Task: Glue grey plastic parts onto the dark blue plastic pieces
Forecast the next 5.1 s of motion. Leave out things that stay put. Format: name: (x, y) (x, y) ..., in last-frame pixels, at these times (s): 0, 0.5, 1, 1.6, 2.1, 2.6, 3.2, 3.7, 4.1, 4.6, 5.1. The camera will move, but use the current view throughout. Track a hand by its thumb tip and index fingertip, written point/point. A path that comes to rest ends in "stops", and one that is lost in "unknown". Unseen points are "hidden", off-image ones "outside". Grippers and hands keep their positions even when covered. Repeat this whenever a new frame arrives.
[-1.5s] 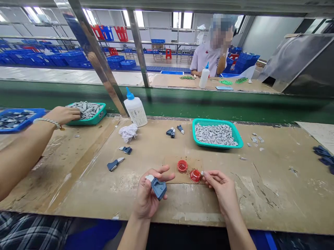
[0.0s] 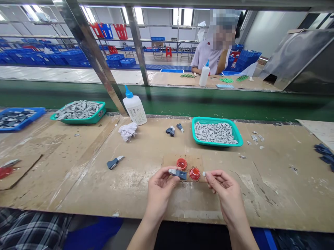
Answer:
dark blue plastic piece with grey tip: (178, 174) (191, 183) (198, 180) (168, 166) (118, 169) (145, 156) (144, 160) (130, 145) (125, 147) stops
dark blue plastic piece with grey tip: (169, 131) (169, 131) (169, 131) (169, 131) (169, 131) (169, 131) (169, 131) (169, 131) (169, 131) (171, 130) (166, 142)
small grey plastic part: (204, 174) (196, 185) (200, 185) hidden hidden hidden hidden hidden hidden hidden hidden
small grey plastic part: hidden hidden hidden hidden hidden (219, 167) (208, 174) (198, 172) (199, 172) (206, 175) (207, 176)
left hand: (179, 176)/(177, 170) (192, 186)/(191, 177) (196, 187)/(199, 172) (169, 169)/(172, 162) (124, 171)/(125, 165) (142, 157)/(144, 148) (144, 158)/(145, 152) (130, 148)/(132, 139) (161, 131)/(161, 126) (174, 133)/(172, 126) (163, 142)/(167, 133)
right hand: (206, 174)/(206, 177) (197, 182)/(200, 184) (201, 183)/(204, 189) (216, 146)/(211, 146) (208, 132)/(208, 133) (220, 169)/(216, 167) (210, 173)/(208, 174) (200, 172)/(199, 174) (201, 171)/(201, 173) (208, 175)/(208, 177) (211, 177)/(210, 178)

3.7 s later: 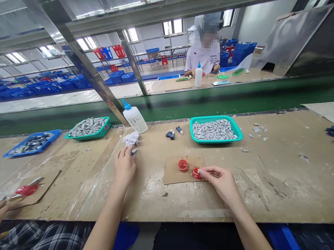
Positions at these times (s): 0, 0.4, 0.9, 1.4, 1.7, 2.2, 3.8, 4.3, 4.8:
dark blue plastic piece with grey tip: (169, 135) (169, 135) (170, 133) (164, 145) (164, 157) (180, 174) (144, 165) (131, 167) (119, 169)
small grey plastic part: (199, 171) (199, 171) (206, 173) (206, 173) (209, 173) (189, 174) hidden hidden hidden
left hand: (134, 155)/(135, 146) (161, 136)/(161, 131) (174, 135)/(172, 129) (161, 145)/(165, 137) (169, 159)/(169, 154) (186, 178)/(182, 166) (147, 168)/(148, 161) unknown
right hand: (200, 171)/(201, 173) (200, 170)/(202, 172) (207, 173)/(208, 175) (209, 174)/(210, 175) (210, 174)/(211, 175) (191, 173)/(193, 176) (224, 139)/(222, 141) (211, 127)/(213, 127) (213, 120)/(214, 122)

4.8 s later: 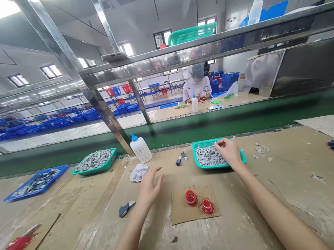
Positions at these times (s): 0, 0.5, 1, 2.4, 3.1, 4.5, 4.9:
dark blue plastic piece with grey tip: (178, 161) (177, 161) (170, 191) (190, 210) (195, 214) (132, 202) (132, 188)
small grey plastic part: hidden hidden (223, 198) (198, 213) (201, 220) hidden hidden
left hand: (161, 174)/(161, 168) (180, 160)/(180, 159) (172, 192)/(172, 190) (193, 212)/(190, 201) (201, 221)/(199, 208) (135, 206)/(135, 200) (133, 194)/(132, 183)
right hand: (216, 144)/(217, 145) (247, 184)/(248, 184) (223, 201)/(222, 199) (200, 215)/(202, 217) (198, 218)/(206, 225) (220, 153)/(222, 153) (222, 153)/(222, 155)

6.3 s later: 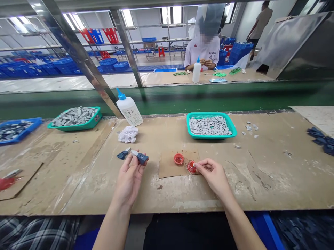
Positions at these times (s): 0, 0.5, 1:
dark blue plastic piece with grey tip: (140, 157) (171, 165) (180, 169)
small grey plastic part: (194, 165) (196, 165) (186, 171)
left hand: (137, 156)/(138, 150) (170, 167)/(168, 160) (182, 171)/(181, 163)
right hand: (195, 163)/(196, 167) (197, 164)/(198, 168) (187, 168)/(191, 172)

